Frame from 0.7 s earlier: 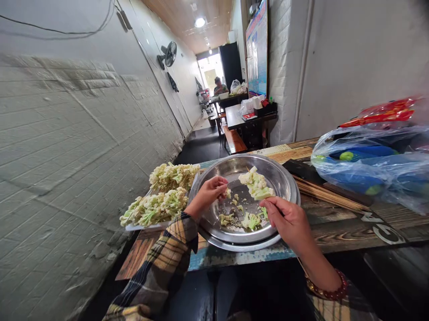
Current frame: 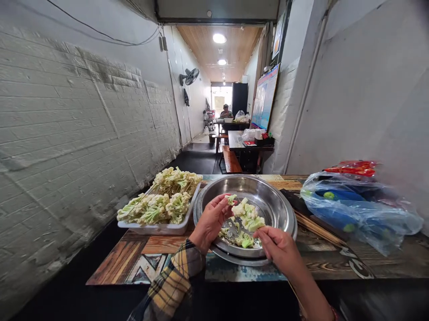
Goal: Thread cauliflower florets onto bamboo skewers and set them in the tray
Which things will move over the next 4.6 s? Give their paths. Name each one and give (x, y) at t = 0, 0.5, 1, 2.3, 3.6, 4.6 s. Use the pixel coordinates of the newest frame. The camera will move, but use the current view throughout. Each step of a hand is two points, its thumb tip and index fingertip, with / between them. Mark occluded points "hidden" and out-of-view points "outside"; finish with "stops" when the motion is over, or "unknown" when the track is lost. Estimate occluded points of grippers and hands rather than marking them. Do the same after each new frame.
bamboo skewer loaded with cauliflower: (249, 216) (243, 219) stops
left hand: (230, 199)/(231, 196) (228, 201)/(231, 197) (231, 205)/(231, 201) (230, 203)/(226, 203) (227, 208)/(226, 208) (233, 210)/(231, 211)
right hand: (259, 231)/(253, 238) (253, 234)/(249, 244) (252, 234)/(252, 249) (250, 234)/(249, 247) (250, 235)/(248, 249) (252, 234)/(252, 248)

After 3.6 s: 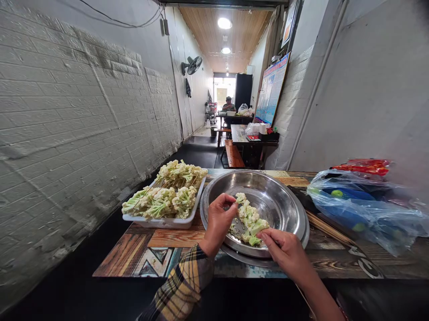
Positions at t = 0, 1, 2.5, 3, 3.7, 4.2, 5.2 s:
bamboo skewer loaded with cauliflower: (250, 217) (252, 218) (243, 214) (246, 211) (243, 210) (244, 216) (243, 215)
left hand: (237, 204)/(236, 205) (244, 207)/(241, 208) (234, 198)/(238, 208) (237, 200)/(241, 211) (238, 203)/(237, 205) (242, 204)/(242, 207) (234, 196)/(246, 204)
right hand: (263, 234)/(259, 247) (265, 233)/(264, 247) (256, 235)/(251, 237) (258, 234)/(253, 239) (255, 233)/(250, 237) (257, 235)/(251, 239) (256, 236)/(250, 240)

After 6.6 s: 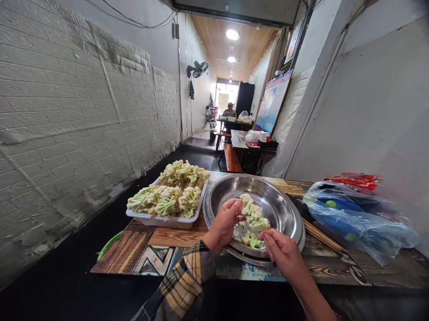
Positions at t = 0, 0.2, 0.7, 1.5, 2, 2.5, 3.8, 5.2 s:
bamboo skewer loaded with cauliflower: (253, 213) (253, 213) (251, 214) (249, 219) (254, 216) (268, 201) (168, 203) hidden
small pale cauliflower floret: (245, 200) (245, 200) (244, 201) (242, 204) (248, 200) (264, 188) hidden hidden
left hand: (243, 200)/(246, 205) (245, 202)/(246, 205) (246, 204)/(245, 207) (242, 202)/(241, 210) (249, 201)/(246, 208) (248, 193)/(249, 194) (166, 193)/(169, 200) (204, 185)/(202, 175)
right hand: (264, 234)/(258, 240) (265, 234)/(259, 241) (265, 234)/(259, 243) (261, 241)/(255, 240) (263, 235)/(260, 246) (278, 218)/(267, 226) (214, 220)/(209, 212) (258, 233)/(248, 223)

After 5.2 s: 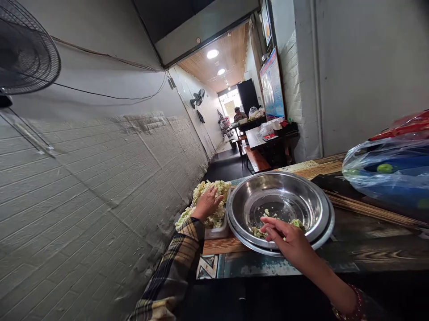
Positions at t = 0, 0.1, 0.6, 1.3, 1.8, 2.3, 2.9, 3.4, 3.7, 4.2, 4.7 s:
thin bamboo skewer: hidden hidden hidden hidden hidden hidden (342, 184) (321, 197) (313, 197) (303, 187) (307, 188)
green-stemmed cauliflower floret: (286, 232) (286, 232) (286, 232) (286, 232) (286, 232) (286, 232) (286, 232) (286, 232) (292, 227) (286, 210) (279, 192)
branched cauliflower floret: (296, 225) (296, 225) (296, 225) (296, 225) (296, 225) (296, 225) (296, 225) (296, 225) (296, 225) (296, 225) (283, 214)
left hand: (223, 197)/(220, 189) (226, 195)/(221, 186) (228, 190)/(222, 181) (277, 215)/(277, 207) (279, 217)/(277, 209) (278, 216)/(275, 210) (277, 216)/(275, 211) (268, 205)/(269, 202) (293, 223)/(300, 233) (280, 191)/(286, 193) (285, 209)/(291, 212)
right hand: (268, 228)/(261, 220) (268, 228)/(260, 220) (277, 222)/(265, 217) (365, 190)/(356, 188) (336, 191)/(333, 192) (335, 188)/(335, 191) (338, 176)/(330, 174) (307, 177)/(304, 182) (303, 189)/(299, 194) stops

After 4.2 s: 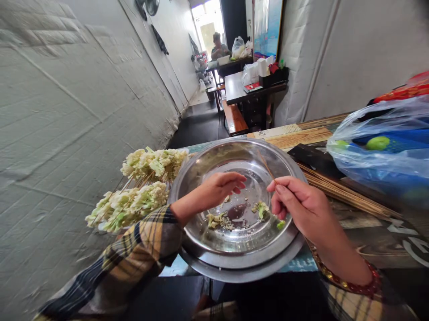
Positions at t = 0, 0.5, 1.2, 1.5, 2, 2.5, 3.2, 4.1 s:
thin bamboo skewer: (276, 185) (282, 188) (277, 197) (270, 207) (266, 224) (256, 264) (267, 245) (270, 255)
green-stemmed cauliflower floret: (244, 214) (237, 195) stops
branched cauliflower floret: (261, 210) (243, 204) (224, 202) (234, 197) (239, 197) (212, 204) (229, 201) (225, 203)
left hand: (240, 183)/(250, 183) (244, 206)/(252, 208) (217, 193)/(224, 196) (233, 194)/(242, 195) (234, 199)/(237, 198) (209, 208)/(219, 198) (218, 205)/(227, 194) (230, 218)/(229, 196)
right hand: (276, 187)/(267, 192) (279, 186)/(270, 191) (273, 191)/(265, 195) (265, 204)/(258, 209) (257, 215)/(251, 219) (239, 240)/(231, 226) (252, 236)/(239, 208) (253, 229)/(247, 217)

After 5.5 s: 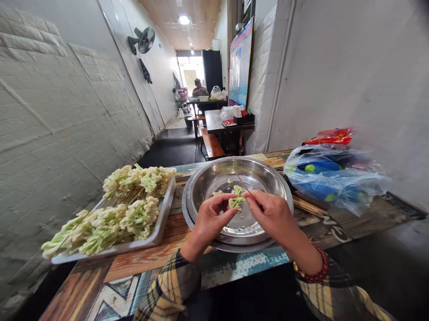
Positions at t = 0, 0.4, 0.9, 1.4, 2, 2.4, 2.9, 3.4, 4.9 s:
thin bamboo skewer: (251, 195) (249, 204) (262, 226) (262, 231) (260, 230) (259, 231) (255, 241) stops
branched cauliflower floret: (236, 202) (234, 202) (229, 195) (232, 197) (231, 197) (231, 200) (226, 204) (227, 205) (241, 209)
left hand: (240, 210)/(239, 198) (240, 208)/(239, 199) (227, 197)/(229, 193) (231, 201)/(232, 196) (233, 204)/(231, 196) (235, 205)/(234, 197) (229, 202)/(231, 209) (231, 202)/(233, 212) (240, 206)/(235, 219)
right hand: (248, 199)/(243, 202) (240, 199)/(241, 203) (252, 216)/(241, 202) (250, 220)/(238, 205) (249, 219)/(237, 204) (250, 220)/(237, 205) (245, 224)/(235, 215) (242, 220)/(235, 220) (241, 216)/(235, 226)

